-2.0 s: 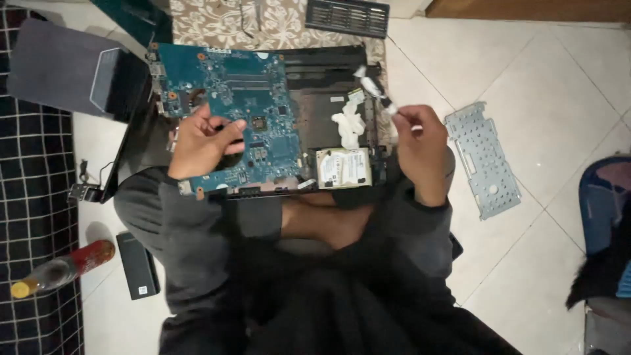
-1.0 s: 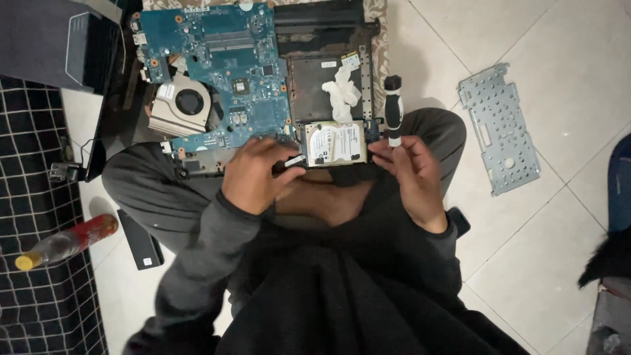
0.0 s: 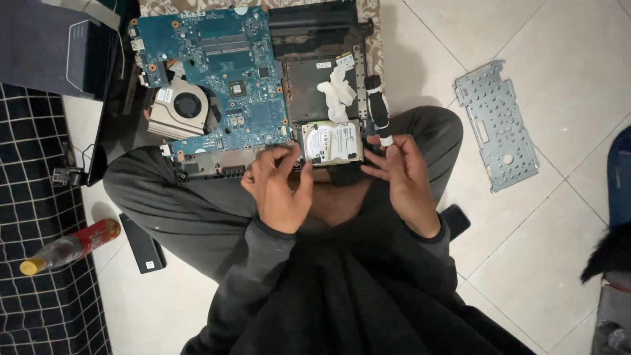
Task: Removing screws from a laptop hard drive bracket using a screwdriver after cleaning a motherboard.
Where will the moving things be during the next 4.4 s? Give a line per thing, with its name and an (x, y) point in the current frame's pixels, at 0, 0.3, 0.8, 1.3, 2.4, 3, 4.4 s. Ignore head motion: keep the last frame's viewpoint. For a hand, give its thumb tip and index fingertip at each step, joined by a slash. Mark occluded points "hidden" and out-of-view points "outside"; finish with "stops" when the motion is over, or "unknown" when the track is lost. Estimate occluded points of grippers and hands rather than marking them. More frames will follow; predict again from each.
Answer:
black and white screwdriver: (380, 112) (383, 113) (368, 122) (363, 124) (360, 127) (360, 128) (379, 123)
left hand: (307, 161)/(299, 142) (311, 162)/(301, 142) (303, 147)/(309, 138) (294, 139)/(295, 121) (299, 146)/(287, 145) (300, 140)/(293, 139) (312, 146)/(306, 147)
right hand: (393, 143)/(380, 145) (393, 145)/(381, 144) (386, 151)/(376, 147) (385, 151)/(375, 149) (387, 152)/(376, 152) (387, 154)/(377, 153) (393, 154)/(378, 152)

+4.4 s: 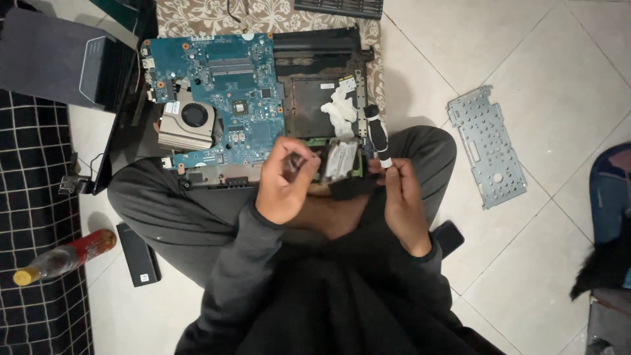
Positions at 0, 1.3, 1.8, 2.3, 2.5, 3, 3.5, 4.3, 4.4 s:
black and white screwdriver: (379, 137) (391, 187) (387, 219) (352, 214) (354, 212) (356, 213) (352, 197) (344, 181) (355, 183)
laptop hard drive with white label: (338, 160) (266, 176) (266, 191) (272, 189) (272, 190) (266, 193) (255, 190) (256, 187) (261, 190)
left hand: (315, 158)/(310, 159) (246, 180)/(223, 141) (251, 197)/(220, 145) (266, 190)/(255, 144) (269, 191)/(257, 145) (269, 194)/(258, 149) (262, 187)/(250, 148) (265, 182)/(252, 144) (270, 189)/(256, 149)
right hand: (392, 167)/(378, 165) (336, 193)/(342, 184) (381, 218)/(322, 183) (304, 203)/(314, 186) (312, 200)/(323, 189) (312, 199)/(325, 188) (310, 192)/(351, 179) (354, 200)/(407, 176) (375, 200)/(434, 187)

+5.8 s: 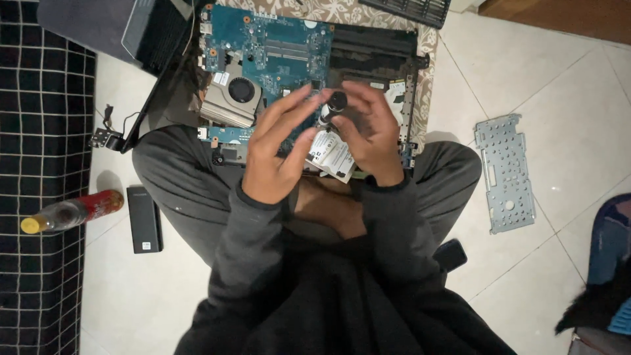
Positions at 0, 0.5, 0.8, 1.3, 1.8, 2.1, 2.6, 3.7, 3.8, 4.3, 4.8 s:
black and white screwdriver: (333, 106) (330, 104) (327, 108) (326, 109) (328, 107) (328, 103) (321, 105) stops
left hand: (314, 127)/(321, 99) (337, 88)/(352, 74) (334, 93)/(347, 94) (333, 90)/(346, 92) (333, 93)/(344, 92) (332, 91)/(344, 88) (325, 91)/(338, 85) (329, 102)/(333, 89) (333, 106)/(334, 91) (329, 100)/(333, 88) (328, 100)/(335, 89)
right hand: (335, 119)/(345, 86) (326, 120)/(337, 92) (323, 124)/(334, 88) (314, 127)/(322, 93) (324, 124)/(322, 112) (316, 128)/(323, 100) (326, 120)/(319, 114) (328, 124)/(316, 107) (315, 135)/(324, 99) (327, 123)/(319, 116) (315, 133)/(320, 97)

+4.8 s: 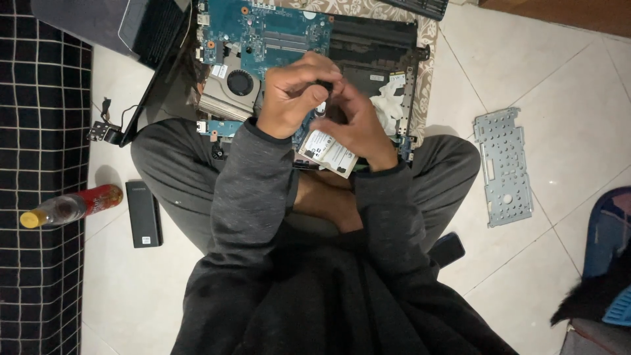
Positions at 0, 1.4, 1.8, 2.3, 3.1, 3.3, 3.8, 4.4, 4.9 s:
black and white screwdriver: (321, 102) (366, 122) (388, 143) (394, 171) (399, 234) (396, 246) stops
laptop hard drive with white label: (327, 148) (327, 151) (325, 148) (330, 158) (330, 202) (333, 209) stops
left hand: (328, 93)/(335, 82) (348, 168)/(311, 114) (347, 168)/(304, 115) (347, 177)/(319, 128) (335, 212)/(320, 180) (336, 222)/(326, 193) (335, 229)/(326, 199) stops
right hand: (315, 127)/(319, 90) (344, 129)/(346, 115) (373, 140)/(378, 135) (387, 174)/(398, 163) (377, 244)/(416, 241) (368, 255)/(409, 256) stops

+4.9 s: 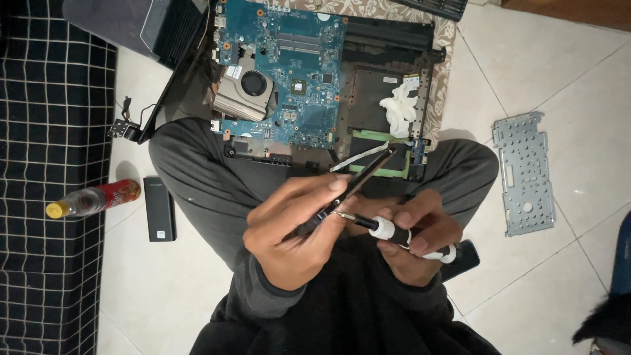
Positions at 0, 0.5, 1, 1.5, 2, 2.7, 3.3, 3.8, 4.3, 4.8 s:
black and white screwdriver: (406, 238) (402, 247) (381, 230) (386, 234) (393, 228) (394, 225) (390, 227) (393, 223) (386, 225) (399, 231)
laptop hard drive with white label: (343, 193) (325, 170) (319, 166) (329, 172) (339, 170) (330, 171) (331, 170) (325, 171) (328, 173) (329, 175)
left hand: (347, 211)/(337, 184) (333, 195)/(324, 176) (323, 187)/(322, 167) (319, 202)/(332, 170) (336, 192)/(343, 172) (326, 201)/(337, 172) (328, 193)/(335, 175) (323, 195)/(327, 171) (326, 201)/(332, 176) (326, 199)/(332, 178)
right hand: (381, 247)/(418, 246) (400, 276)/(394, 245) (399, 227)/(362, 206) (399, 233)/(360, 235) (400, 203)/(355, 219) (409, 210)/(378, 210) (394, 214)/(372, 222) (378, 234)/(383, 214) (389, 217)/(372, 222) (376, 245)/(385, 214)

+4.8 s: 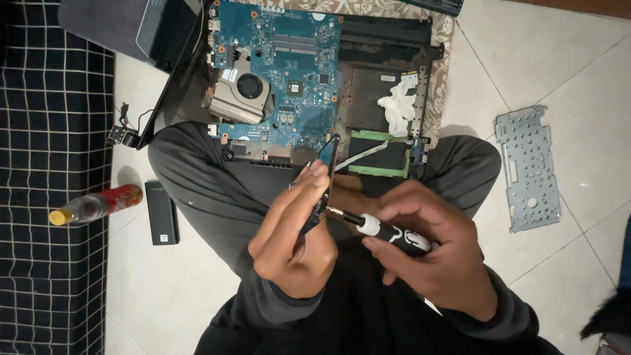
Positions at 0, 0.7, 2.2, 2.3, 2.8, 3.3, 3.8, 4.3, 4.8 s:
black and white screwdriver: (394, 235) (399, 217) (414, 228) (465, 210) (405, 180) (390, 206) (390, 196) (429, 185) (429, 224)
laptop hard drive with white label: (321, 179) (323, 186) (357, 183) (357, 175) (353, 163) (348, 159) (345, 159) (362, 176) (364, 182)
left hand: (319, 204)/(325, 183) (344, 203)/(324, 169) (356, 172)/(363, 157) (336, 160)/(337, 147) (314, 145)/(317, 122) (319, 138)/(309, 125) (311, 138)/(322, 123) (316, 163)/(331, 145) (326, 169)/(335, 163)
right hand: (371, 248)/(380, 217) (380, 226)/(388, 203) (394, 202)/(389, 185) (450, 163)/(457, 175) (375, 169)/(377, 153) (360, 173)/(362, 162) (358, 163)/(362, 165) (378, 161)/(379, 174) (382, 203)/(381, 184)

